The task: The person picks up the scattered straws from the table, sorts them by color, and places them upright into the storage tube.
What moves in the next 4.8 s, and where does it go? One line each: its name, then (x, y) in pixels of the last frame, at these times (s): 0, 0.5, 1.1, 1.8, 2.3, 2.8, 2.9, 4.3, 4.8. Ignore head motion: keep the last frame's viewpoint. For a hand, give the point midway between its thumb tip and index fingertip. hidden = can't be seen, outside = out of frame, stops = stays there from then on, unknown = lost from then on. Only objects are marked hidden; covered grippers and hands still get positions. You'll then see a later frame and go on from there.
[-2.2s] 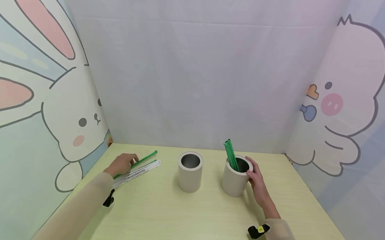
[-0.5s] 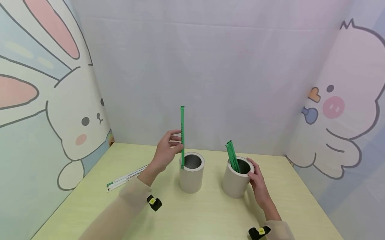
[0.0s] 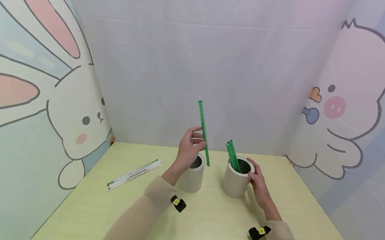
green wrapped straw: (205, 133) (218, 131) (224, 142) (228, 149) (234, 164) stops
left hand: (204, 135) (219, 134) (225, 144) (229, 150) (224, 146) (184, 140) (173, 143) (138, 165) (139, 168)

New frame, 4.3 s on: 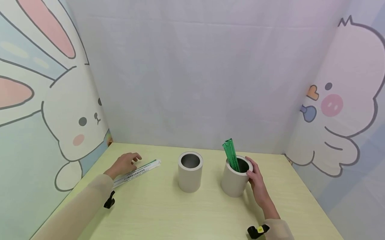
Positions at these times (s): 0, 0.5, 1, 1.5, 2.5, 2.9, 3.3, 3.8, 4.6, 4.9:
green wrapped straw: (134, 171) (134, 171) (132, 171) (132, 167) (152, 157) (171, 154) (194, 146) (216, 135) (227, 149) (229, 154)
left hand: (136, 166) (137, 168) (135, 169) (135, 164) (151, 149) (170, 146) (192, 138) (213, 128) (224, 141) (226, 146)

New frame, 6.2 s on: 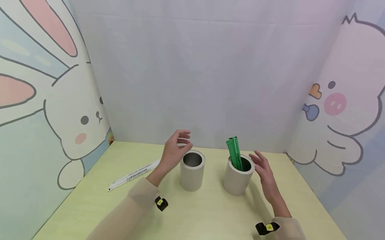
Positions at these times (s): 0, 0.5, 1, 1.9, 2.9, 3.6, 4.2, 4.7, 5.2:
left hand: (191, 139) (169, 139) (157, 142) (152, 147) (149, 153) (147, 164) (141, 174) stops
right hand: (258, 159) (252, 152) (228, 150) (208, 156) (203, 159) stops

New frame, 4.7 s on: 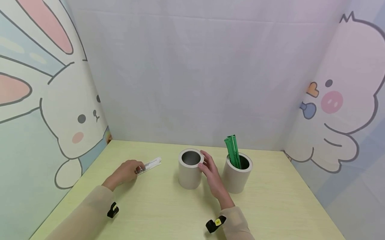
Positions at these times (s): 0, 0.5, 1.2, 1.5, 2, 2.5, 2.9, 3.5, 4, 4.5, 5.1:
white wrapped straw: (135, 173) (136, 172) (142, 168) (152, 158) (164, 148) (168, 127) (175, 127) (180, 141) (185, 158) (190, 156) (190, 156)
left hand: (137, 175) (137, 175) (146, 165) (152, 155) (163, 143) (167, 124) (172, 125) (177, 138) (178, 142) (163, 141) (142, 164)

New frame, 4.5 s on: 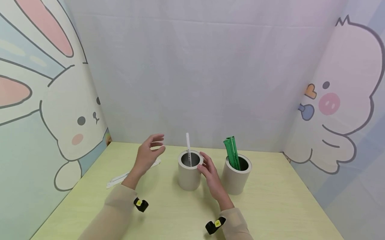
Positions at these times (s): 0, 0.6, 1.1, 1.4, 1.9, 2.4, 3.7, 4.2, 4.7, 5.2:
white wrapped straw: (134, 172) (134, 172) (134, 172) (136, 171) (137, 171) (142, 169) (166, 136) (173, 129) (180, 133) (181, 143)
left hand: (163, 143) (142, 165) (134, 176) (134, 178) (134, 177) (142, 169) (164, 136) (172, 130) (179, 135) (179, 143)

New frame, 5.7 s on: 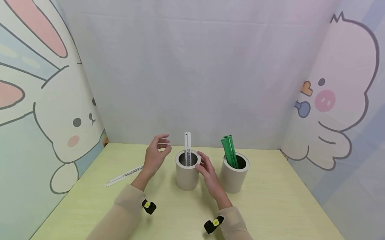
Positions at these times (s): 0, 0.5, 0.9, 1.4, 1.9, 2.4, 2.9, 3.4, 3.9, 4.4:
white wrapped straw: (132, 173) (132, 173) (132, 173) (132, 173) (136, 172) (136, 171) (144, 166) (154, 154) (163, 140) (168, 125)
left hand: (168, 142) (150, 152) (142, 164) (137, 173) (136, 174) (138, 174) (145, 164) (154, 152) (162, 135) (165, 121)

